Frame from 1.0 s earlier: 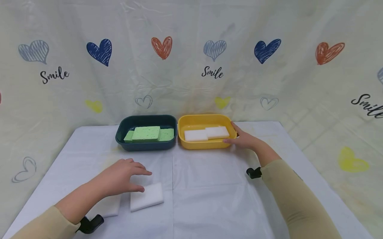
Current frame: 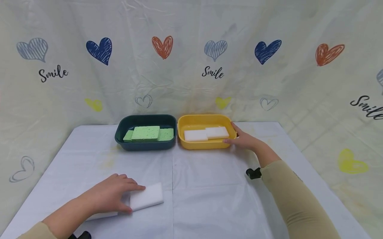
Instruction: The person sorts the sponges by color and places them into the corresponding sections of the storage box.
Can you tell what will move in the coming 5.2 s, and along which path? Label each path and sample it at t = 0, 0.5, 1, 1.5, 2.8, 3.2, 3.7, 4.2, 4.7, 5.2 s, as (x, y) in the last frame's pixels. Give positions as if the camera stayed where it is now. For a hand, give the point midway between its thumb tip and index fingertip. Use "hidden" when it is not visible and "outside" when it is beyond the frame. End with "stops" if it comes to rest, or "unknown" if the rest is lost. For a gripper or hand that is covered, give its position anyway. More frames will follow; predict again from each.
white rectangular sponge: (147, 197) (145, 194) (157, 169) (185, 147) (222, 133) stops
left hand: (143, 203) (143, 197) (154, 174) (182, 150) (221, 137) (221, 134) (214, 134) (189, 141) (156, 164) (126, 192)

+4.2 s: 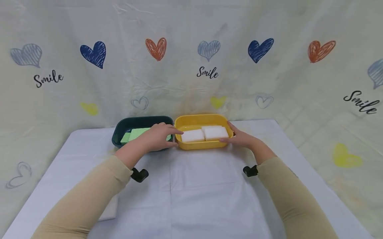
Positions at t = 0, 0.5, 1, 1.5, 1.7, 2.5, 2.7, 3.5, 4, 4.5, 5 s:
white rectangular sponge: (108, 210) (108, 210) (108, 210) (93, 210) (94, 210) (131, 181) (143, 177) (148, 174) (148, 173) (150, 172) (155, 154)
left hand: (185, 141) (152, 165) (123, 194) (117, 203) (117, 203) (148, 175) (159, 170) (157, 168) (143, 179) (144, 177) (150, 160)

